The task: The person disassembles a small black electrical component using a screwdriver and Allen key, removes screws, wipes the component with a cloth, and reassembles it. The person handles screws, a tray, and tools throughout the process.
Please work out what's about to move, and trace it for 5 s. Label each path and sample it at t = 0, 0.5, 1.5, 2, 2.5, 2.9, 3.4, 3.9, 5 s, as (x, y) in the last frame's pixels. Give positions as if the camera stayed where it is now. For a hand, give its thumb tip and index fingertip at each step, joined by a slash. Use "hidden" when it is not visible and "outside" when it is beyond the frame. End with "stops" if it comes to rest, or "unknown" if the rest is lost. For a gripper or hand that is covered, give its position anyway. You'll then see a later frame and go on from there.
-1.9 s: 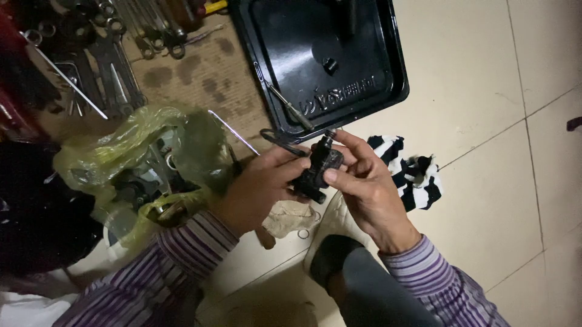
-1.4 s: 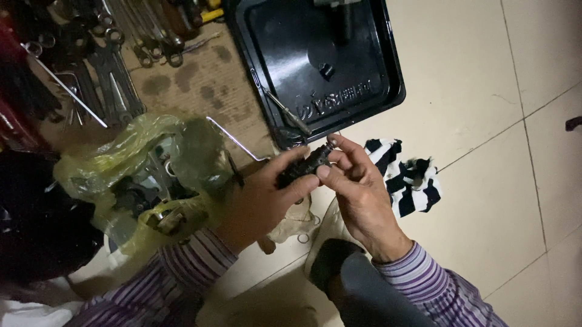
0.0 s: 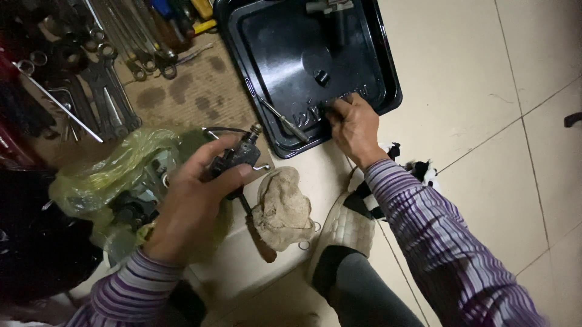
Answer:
black brake master cylinder with wire: (238, 159) (241, 162) (244, 166) (248, 170) (245, 168) (251, 168) (251, 172) (252, 175) (253, 177)
left hand: (246, 169)/(239, 139) (248, 167)/(249, 142) (249, 173)/(248, 154) (254, 175)/(253, 157) (258, 177)/(256, 157) (263, 180)/(256, 155) (268, 183)/(260, 158) (269, 187)/(262, 162) (274, 182)/(257, 160)
right hand: (331, 113)/(327, 109) (328, 107)/(331, 113) (319, 127)/(318, 118) (325, 111)/(322, 102) (320, 110)/(324, 109) (280, 166)/(279, 164) (273, 167)/(274, 166) (271, 172)/(275, 170) (271, 168)/(280, 171)

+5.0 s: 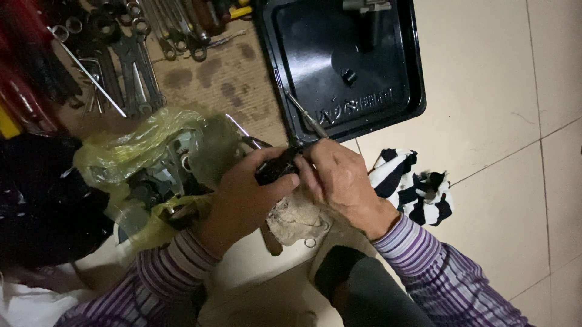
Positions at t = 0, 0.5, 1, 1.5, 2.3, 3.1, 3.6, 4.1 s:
black brake master cylinder with wire: (278, 166) (280, 171) (275, 170) (269, 155) (273, 150) (201, 90) (190, 97) (216, 108)
long wooden-handled screwdriver: (266, 230) (266, 230) (266, 230) (266, 230) (266, 230) (266, 230) (266, 230) (260, 206)
small silver screw: hidden (288, 155) (275, 155) (268, 135) (276, 134) (187, 63) (175, 71) (206, 83)
small silver screw: hidden hidden hidden hidden (286, 163) (217, 105) (206, 112) (230, 123)
left hand: (301, 173)/(283, 150) (295, 167)/(284, 149) (288, 176)/(286, 148) (273, 144)/(272, 130) (266, 133)/(259, 122) (176, 83)/(190, 56) (167, 88)/(203, 74) (202, 114)/(203, 79)
right hand: (297, 159)/(306, 164) (331, 111)/(346, 108) (337, 100)/(342, 99) (314, 117)/(315, 114) (288, 167)/(290, 159) (278, 157)/(271, 148) (311, 147)/(309, 143) (273, 240)/(250, 236)

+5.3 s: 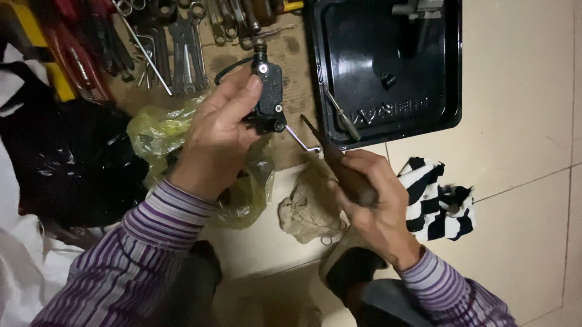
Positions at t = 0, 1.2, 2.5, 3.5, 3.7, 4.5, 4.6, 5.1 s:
black brake master cylinder with wire: (267, 93) (295, 106) (295, 115) (291, 118) (289, 119) (283, 117) (287, 118) (290, 120)
long wooden-handled screwdriver: (335, 159) (445, 168) (432, 177) (413, 180) (410, 181) (387, 182) (399, 182) (408, 179)
small silver screw: (263, 68) (302, 87) (307, 106) (304, 109) (302, 110) (295, 110) (300, 111) (303, 112)
small silver screw: (278, 109) (306, 124) (310, 139) (307, 141) (304, 140) (298, 140) (301, 141) (304, 142)
left hand: (260, 91)/(269, 67) (287, 98)/(282, 73) (299, 116)/(292, 89) (298, 118)/(289, 95) (296, 119)/(282, 94) (289, 121)/(279, 99) (293, 122)/(285, 97) (296, 122)/(291, 99)
right hand: (331, 186)/(342, 162) (503, 204)/(556, 171) (512, 207)/(543, 176) (490, 224)/(509, 180) (488, 231)/(508, 184) (464, 226)/(495, 181) (474, 231)/(516, 181) (504, 212)/(507, 184)

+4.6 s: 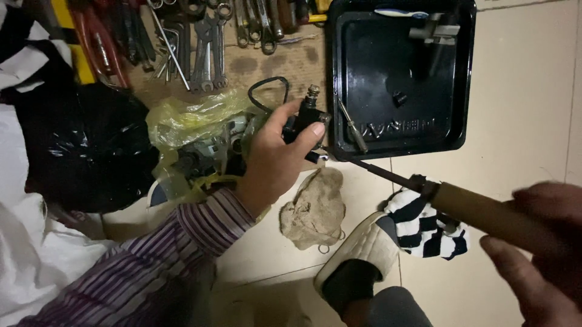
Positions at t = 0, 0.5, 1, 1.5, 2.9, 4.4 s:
right hand: (485, 247)/(528, 203) (515, 231)/(518, 206) (531, 209)/(515, 199) (476, 243)/(499, 210) (510, 218)/(509, 196) (511, 224)/(505, 210)

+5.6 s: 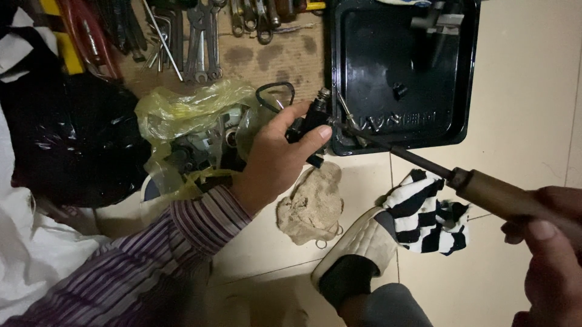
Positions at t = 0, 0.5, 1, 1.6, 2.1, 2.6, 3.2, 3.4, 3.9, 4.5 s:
black brake master cylinder with wire: (315, 124) (314, 125) (312, 124) (312, 127) (313, 132) (313, 136) (316, 137) stops
long wooden-handled screwdriver: (457, 179) (449, 187) (445, 187) (422, 207) (407, 217) (397, 224) (398, 227) stops
small silver screw: (331, 121) (330, 124) (329, 123) (329, 127) (330, 134) (331, 139) (332, 142) (333, 143) stops
left hand: (324, 130)/(320, 107) (324, 132)/(322, 108) (322, 132)/(316, 102) (325, 134)/(314, 102) (326, 142)/(317, 112) (325, 146)/(315, 115) (328, 148)/(317, 115) (328, 149)/(318, 113) (330, 152)/(320, 122) (327, 154)/(321, 124)
right hand: (539, 224)/(523, 206) (533, 224)/(536, 203) (533, 219)/(516, 218) (425, 262)/(457, 221) (415, 248)/(423, 237) (423, 241)/(405, 243) (402, 260)/(412, 245) (412, 255)/(412, 248) (402, 264)/(424, 246) (408, 262)/(422, 245)

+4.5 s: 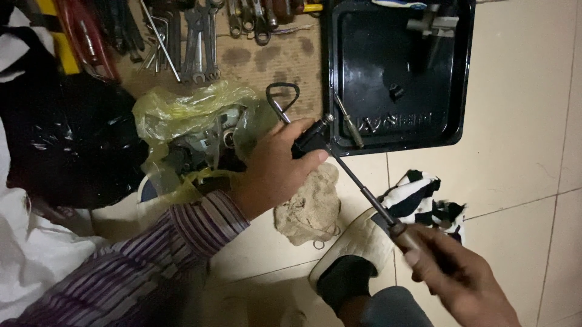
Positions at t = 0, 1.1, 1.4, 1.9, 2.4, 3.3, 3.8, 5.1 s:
right hand: (404, 261)/(418, 244) (399, 261)/(417, 239) (403, 255)/(416, 247) (400, 259)/(418, 243) (399, 261)/(411, 245) (402, 263)/(419, 244) (403, 263)/(421, 248) (398, 273)/(412, 247)

